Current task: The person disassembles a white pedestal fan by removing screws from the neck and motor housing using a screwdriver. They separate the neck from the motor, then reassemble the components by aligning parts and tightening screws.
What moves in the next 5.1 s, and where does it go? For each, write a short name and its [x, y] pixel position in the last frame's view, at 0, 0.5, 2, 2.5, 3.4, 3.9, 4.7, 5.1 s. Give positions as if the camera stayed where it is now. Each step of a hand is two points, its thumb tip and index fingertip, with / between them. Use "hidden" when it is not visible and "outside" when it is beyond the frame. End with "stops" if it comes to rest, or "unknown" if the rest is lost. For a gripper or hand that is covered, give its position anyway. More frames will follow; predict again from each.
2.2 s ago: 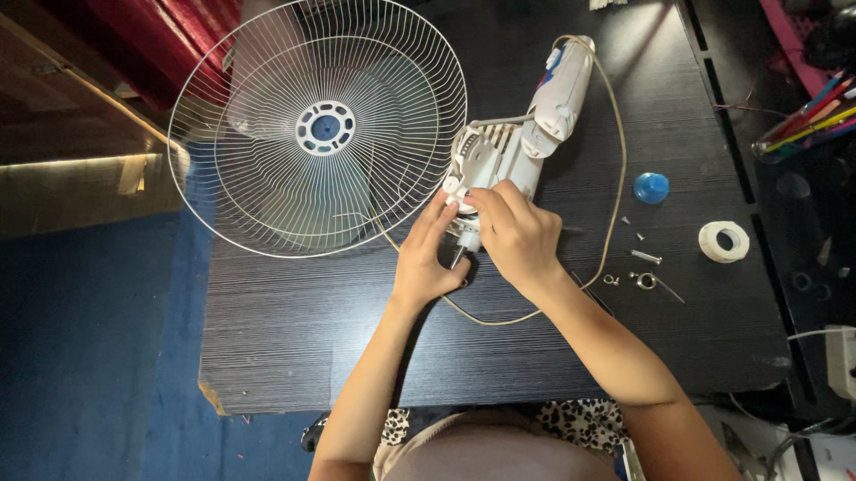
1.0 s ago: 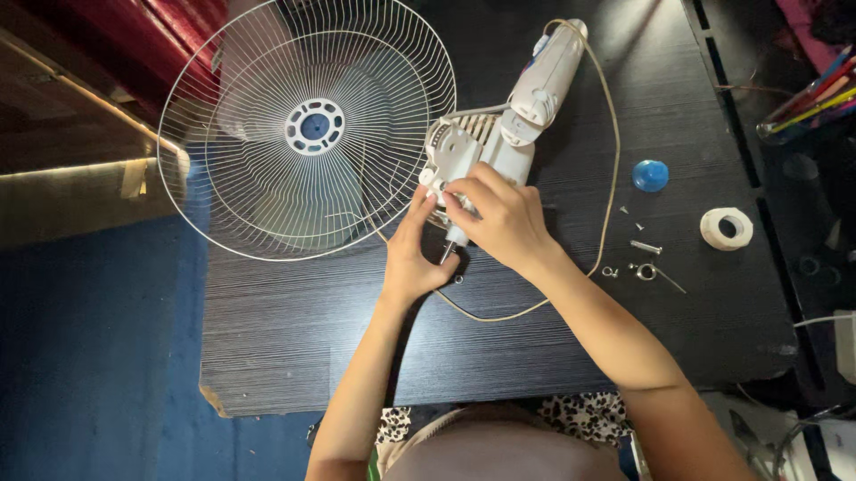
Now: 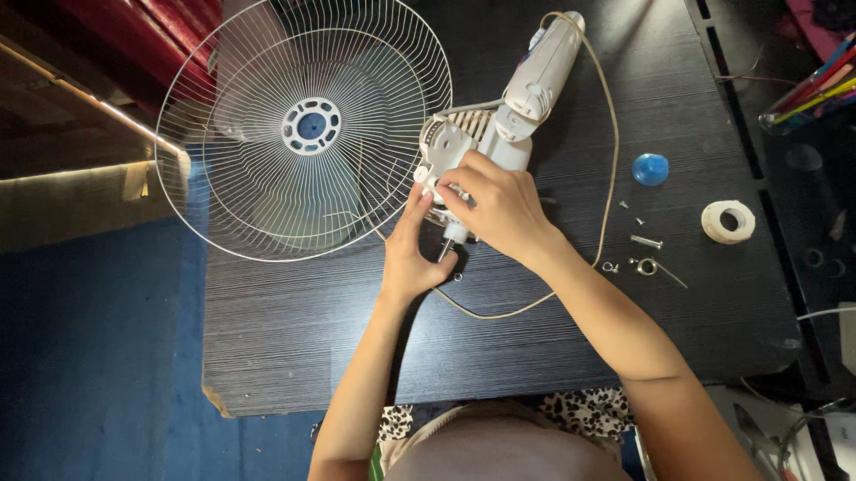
white fan motor housing: [473, 160] [477, 163] [480, 153] [477, 155] [476, 172] [476, 176] [483, 183] [487, 182]
black-handled screwdriver: hidden hidden hidden hidden hidden hidden [526, 221] [510, 209]
small metal screw: hidden hidden [455, 154] [444, 166] [424, 191] [421, 196] [415, 212] [415, 212]
left hand: [451, 251]/[427, 192] [452, 254]/[434, 194] [452, 246]/[421, 187] [452, 250]/[425, 188] [453, 258]/[445, 194] [450, 257]/[444, 195] [454, 260]/[450, 198] [454, 259]/[455, 200]
right hand: [439, 190]/[448, 182] [448, 180]/[440, 177] [447, 180]/[451, 171] [444, 180]/[443, 173] [445, 186]/[445, 179] [448, 191]/[445, 183] [660, 215]/[604, 242] [622, 199]/[582, 233]

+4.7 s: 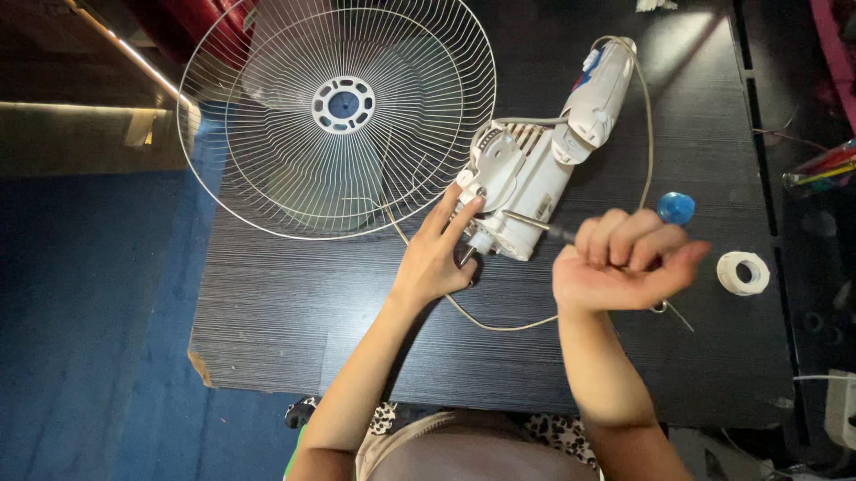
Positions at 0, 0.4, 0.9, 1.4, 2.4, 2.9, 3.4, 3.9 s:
black-handled screwdriver: [559, 232] [546, 217] [539, 215] [535, 240] [544, 256] [542, 259] [554, 260] [560, 253]
left hand: [470, 261]/[480, 198] [471, 259]/[485, 200] [471, 259]/[485, 201] [470, 257]/[484, 198] [469, 256]/[495, 206] [473, 260]/[495, 212] [472, 260]/[502, 211] [472, 260]/[506, 216]
right hand: [702, 246]/[637, 265] [667, 224]/[617, 253] [655, 234]/[609, 243] [538, 274]/[565, 244] [549, 294]/[577, 284] [551, 297]/[587, 285] [585, 280]/[585, 314] [586, 280]/[583, 305]

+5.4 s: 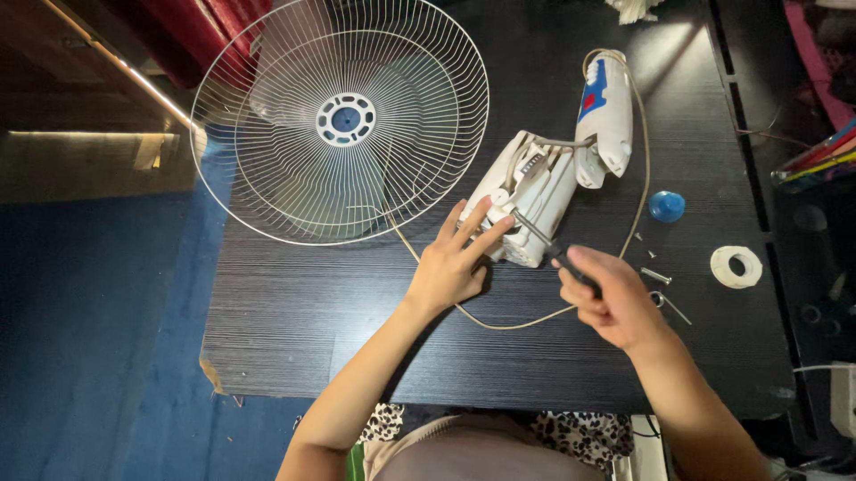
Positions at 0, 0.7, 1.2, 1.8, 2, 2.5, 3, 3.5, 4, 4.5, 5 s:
white fan motor housing: [526, 198] [527, 199] [526, 198] [525, 198] [528, 199] [532, 203] [544, 203] [543, 201] [542, 199] [538, 195] [535, 198]
black-handled screwdriver: [562, 257] [559, 259] [570, 251] [571, 247] [572, 247] [600, 265] [612, 209] [616, 199] [611, 197] [608, 193] [600, 183]
left hand: [477, 262]/[513, 219] [484, 262]/[519, 221] [487, 257]/[527, 224] [484, 255]/[530, 224] [489, 255]/[531, 226] [489, 258]/[538, 232] [494, 260]/[526, 212] [489, 259]/[521, 211] [486, 255]/[519, 210] [485, 259]/[513, 207] [483, 259]/[510, 204]
right hand: [568, 260]/[560, 271] [550, 275]/[553, 258] [566, 264]/[569, 260] [571, 255]/[557, 260] [576, 249]/[561, 262] [583, 271]/[607, 268] [553, 220]/[603, 171] [556, 217]/[606, 168] [552, 216]/[603, 167] [560, 218]/[596, 157] [555, 206]/[583, 151]

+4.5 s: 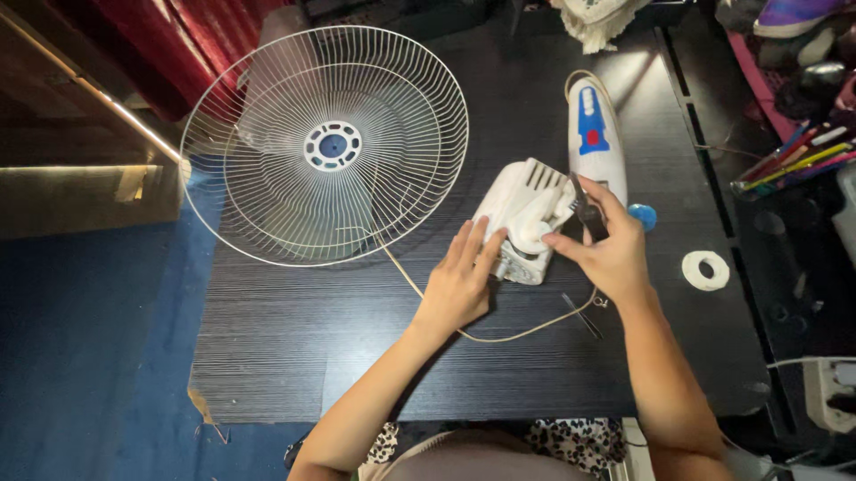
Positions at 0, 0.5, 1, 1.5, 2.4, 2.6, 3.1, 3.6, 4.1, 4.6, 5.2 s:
black-handled screwdriver: [588, 214] [580, 205] [576, 208] [579, 209] [575, 211] [594, 224] [629, 285] [590, 229] [559, 204] [565, 207] [614, 221]
left hand: [477, 281]/[501, 229] [474, 281]/[498, 227] [478, 283]/[499, 230] [479, 287]/[500, 232] [477, 286]/[493, 230] [475, 288]/[484, 229] [476, 286]/[474, 222] [477, 290]/[486, 232] [472, 288]/[485, 231] [474, 289]/[485, 231] [473, 291]/[472, 225]
right hand: [546, 238]/[575, 182] [540, 227]/[562, 177] [544, 216]/[564, 174] [547, 215]/[561, 173] [541, 230]/[560, 175] [579, 233]/[589, 190] [609, 288]/[610, 273] [552, 233]/[573, 197] [534, 212]/[553, 179] [535, 213]/[553, 180] [632, 190]/[588, 201]

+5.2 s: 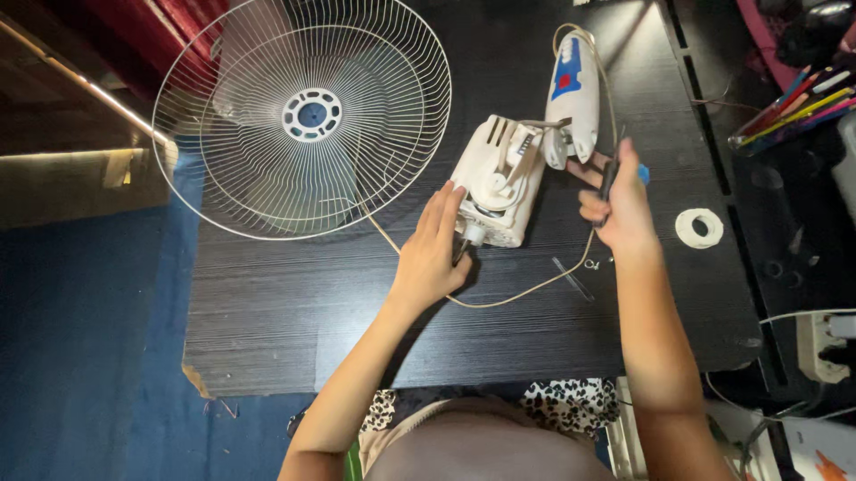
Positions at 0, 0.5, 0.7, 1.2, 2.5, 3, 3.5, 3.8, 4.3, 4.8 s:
white fan motor housing: [498, 180] [504, 183] [517, 177] [529, 178] [512, 159] [497, 134] [541, 176] stops
white fan neck column with blue control panel: [572, 94] [583, 97] [583, 86] [588, 86] [605, 87] [697, 61] [475, 296] [447, 330] [491, 340] [498, 346]
black-handled screwdriver: [610, 176] [591, 202] [585, 205] [595, 214] [636, 186] [670, 225] [605, 145] [537, 184] [537, 282] [544, 314]
beige power cord: [580, 263] [580, 263] [580, 263] [580, 263] [580, 263] [580, 263] [620, 203] [562, 231] [570, 290] [593, 289]
left hand: [463, 256]/[458, 187] [446, 245]/[433, 176] [433, 246]/[436, 228] [451, 266]/[453, 254] [552, 220]/[547, 168] [535, 191]/[521, 133] [483, 268]/[414, 109] [442, 319]/[446, 300] [475, 357]/[488, 371] [482, 330]/[477, 289]
right hand: [629, 142]/[583, 156] [615, 126]/[578, 145] [612, 130]/[579, 147] [608, 157]/[586, 173] [634, 112]/[608, 137] [649, 175]/[652, 143] [562, 206]/[576, 123] [522, 220]/[502, 161] [505, 305]/[540, 235] [499, 332]/[532, 269]

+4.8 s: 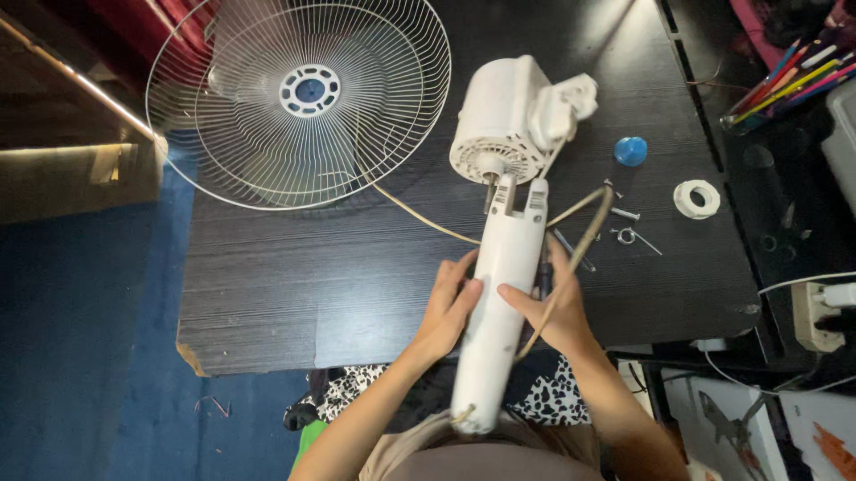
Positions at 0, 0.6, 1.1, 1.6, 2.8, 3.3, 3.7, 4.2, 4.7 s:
white fan neck column with blue control panel: [500, 305] [467, 298] [480, 301] [488, 264] [491, 280] [486, 283] [442, 253] [346, 261] [346, 268]
black-handled screwdriver: [544, 271] [576, 371] [726, 414] [617, 296] [609, 206] [623, 234] [627, 262] [629, 296] [608, 242]
beige power cord: [595, 224] [637, 245] [596, 194] stops
left hand: [483, 292]/[478, 253] [481, 299]/[473, 282] [495, 296]/[481, 285] [537, 308]/[542, 256] [517, 227]/[468, 183] [518, 260]/[485, 202] [450, 284]/[454, 206] [409, 264]/[438, 208] [482, 197]/[454, 186]
right hand: [501, 289]/[532, 230] [566, 391]/[555, 357] [692, 408]/[675, 388] [587, 297]/[584, 293] [600, 214]/[606, 209] [609, 239]/[627, 228] [613, 259]/[622, 263] [605, 291]/[614, 292] [600, 250]/[611, 256]

